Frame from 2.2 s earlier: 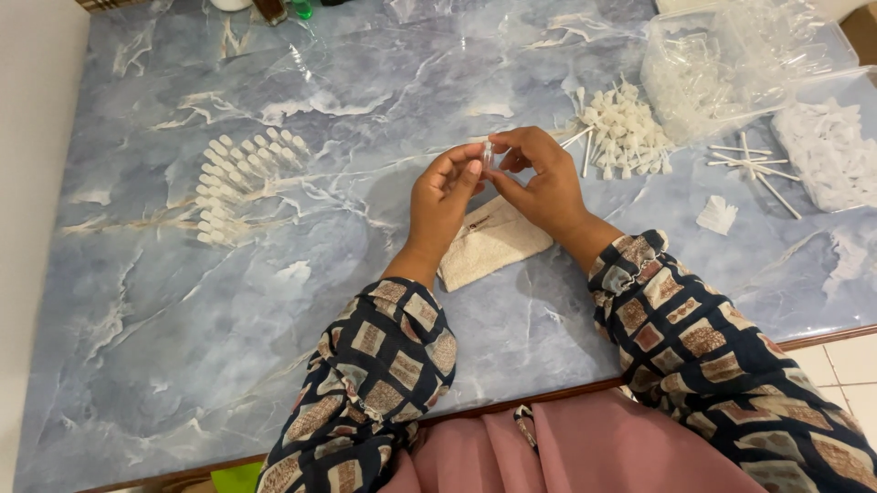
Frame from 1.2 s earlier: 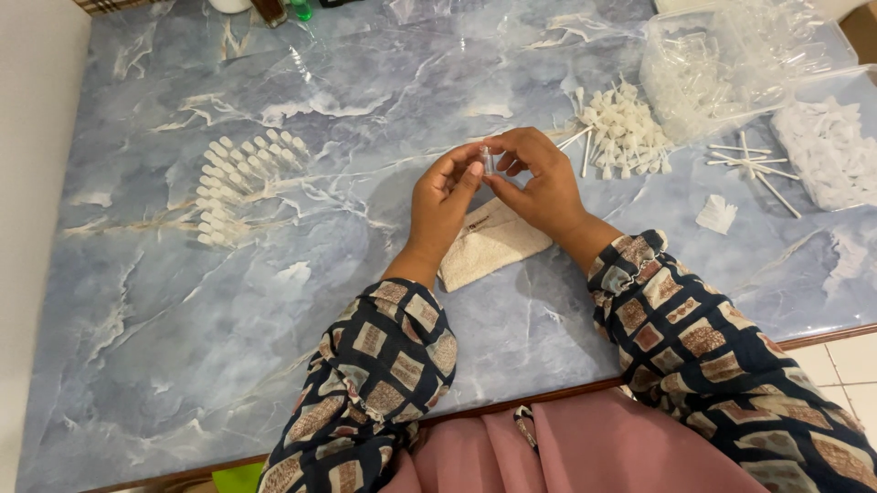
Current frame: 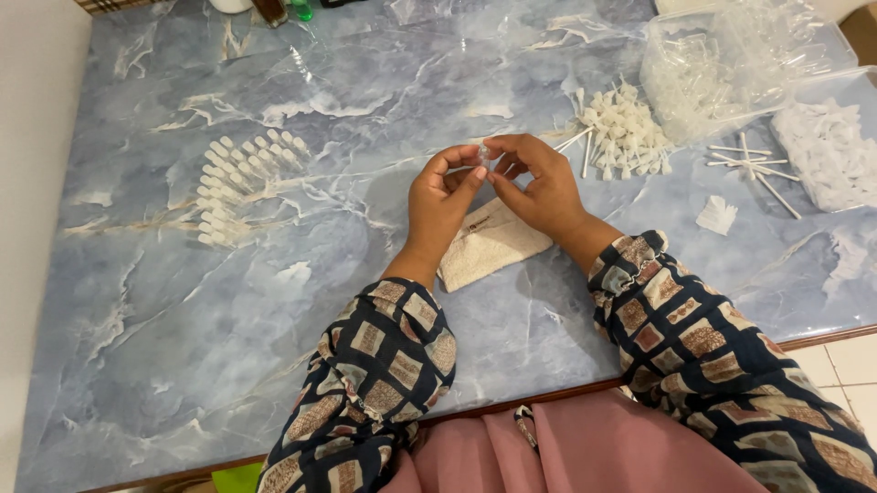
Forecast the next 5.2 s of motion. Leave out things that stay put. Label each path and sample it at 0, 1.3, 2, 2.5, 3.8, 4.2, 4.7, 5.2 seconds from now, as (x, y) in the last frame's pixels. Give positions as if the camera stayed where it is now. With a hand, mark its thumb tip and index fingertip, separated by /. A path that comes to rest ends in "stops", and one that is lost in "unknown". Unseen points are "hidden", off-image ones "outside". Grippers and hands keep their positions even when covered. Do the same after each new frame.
small clear vial: (484, 156) (487, 157) (477, 157) (478, 154) (466, 149) (476, 151) (486, 154) (485, 153)
folded cream cloth: (493, 242) (493, 242) (493, 242) (493, 242) (491, 241) (477, 215) (489, 202) (485, 208)
left hand: (482, 170)/(471, 146) (485, 170)/(478, 146) (479, 168)/(471, 145) (477, 163)/(470, 144) (461, 158)/(459, 141) (471, 159)/(470, 140) (488, 166)/(483, 144) (483, 164)/(475, 144)
right hand: (487, 172)/(488, 142) (491, 167)/(487, 145) (497, 175)/(493, 157) (493, 181)/(488, 164) (540, 246)/(532, 232) (505, 182)/(496, 171) (504, 153)/(514, 147) (497, 159)/(499, 151)

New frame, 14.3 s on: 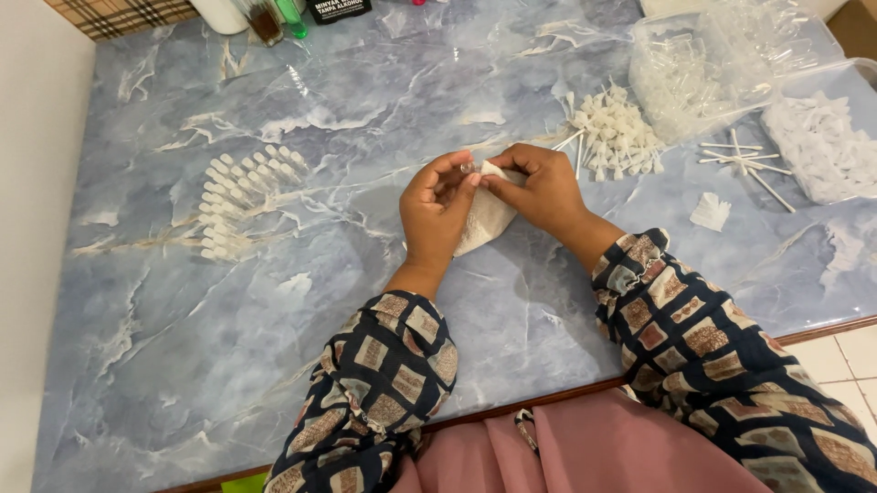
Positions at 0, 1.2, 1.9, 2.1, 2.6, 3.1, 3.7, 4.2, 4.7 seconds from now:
folded cream cloth: (485, 212) (489, 244) (497, 243) stops
left hand: (476, 175)/(465, 153) (470, 176)/(462, 154) (473, 182)/(467, 152) (471, 183)/(462, 146) (468, 190)/(470, 147) (471, 196)/(467, 148) (473, 197)/(464, 148) (473, 187)/(465, 143) (458, 180)/(478, 175)
right hand: (483, 178)/(489, 164) (487, 229)/(488, 218) (479, 188)/(474, 151) (479, 183)/(473, 152) (481, 186)/(475, 155) (481, 186)/(473, 154) (481, 183)/(476, 154) (489, 175)/(487, 152) (517, 145)/(511, 132)

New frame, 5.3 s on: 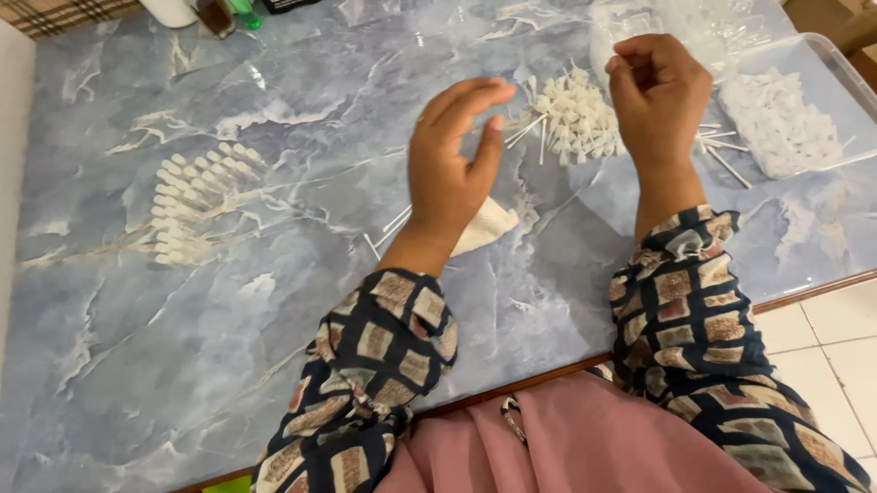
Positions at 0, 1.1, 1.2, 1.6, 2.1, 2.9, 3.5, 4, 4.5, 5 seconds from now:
folded cream cloth: (484, 225) (484, 225) (484, 225) (484, 225) (484, 225) (484, 225) (463, 207) (456, 199) (455, 205) (454, 207)
white plastic stopper with thin stem: hidden hidden hidden (603, 116) (532, 126) (443, 164) (434, 166) (447, 184) stops
left hand: (494, 114)/(511, 92) (589, 122)/(601, 116) (591, 123)/(601, 113) (595, 114)/(604, 108) (532, 129)/(535, 118) (439, 171)/(436, 159) (426, 172)/(425, 161) (443, 188)/(445, 173) stops
right hand: (617, 58)/(618, 54) (622, 129)/(620, 144) (628, 125)/(622, 139) (617, 125)/(614, 125) (554, 124)/(546, 122) (459, 168)/(456, 151) (485, 203)/(479, 192) (464, 182)/(462, 164) (467, 189)/(467, 177) (465, 190)/(465, 178)

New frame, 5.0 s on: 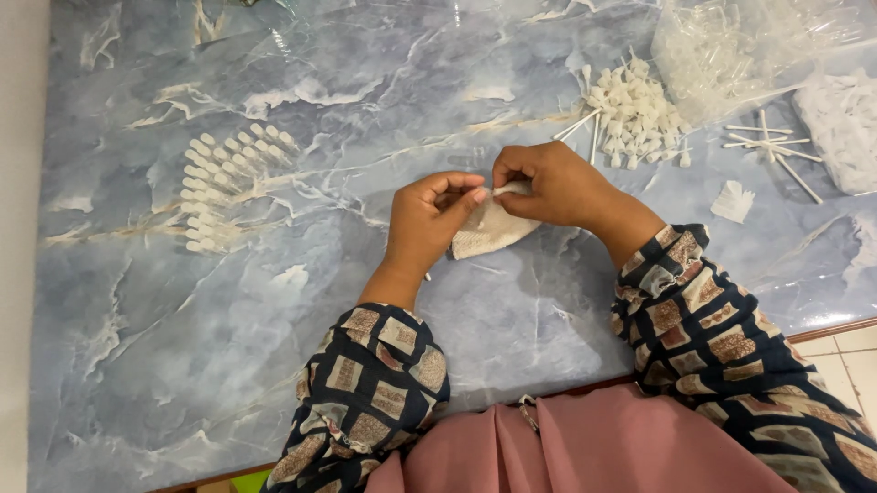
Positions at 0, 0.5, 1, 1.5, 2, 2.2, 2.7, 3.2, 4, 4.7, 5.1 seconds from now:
white plastic stopper with thin stem: (484, 190) (465, 180) (485, 186) (489, 200) (475, 188) (465, 180) (476, 179) (481, 168) (492, 152) (494, 156) (487, 154)
left hand: (483, 192)/(481, 178) (461, 179)/(465, 166) (483, 194)/(473, 157) (491, 210)/(485, 165) (481, 195)/(478, 176) (473, 186)/(464, 165) (476, 185)/(467, 173) (479, 183)/(474, 170) (481, 178)/(479, 142) (486, 173)/(488, 154) (490, 177)/(492, 156)
right hand: (503, 200)/(504, 187) (503, 199)/(503, 186) (491, 192)/(490, 182) (501, 208)/(494, 197) (494, 228)/(492, 202) (488, 205)/(485, 179) (488, 180)/(484, 172) (485, 173)/(486, 158) (501, 150)/(498, 145) (489, 153)/(494, 146) (482, 157)/(482, 153)

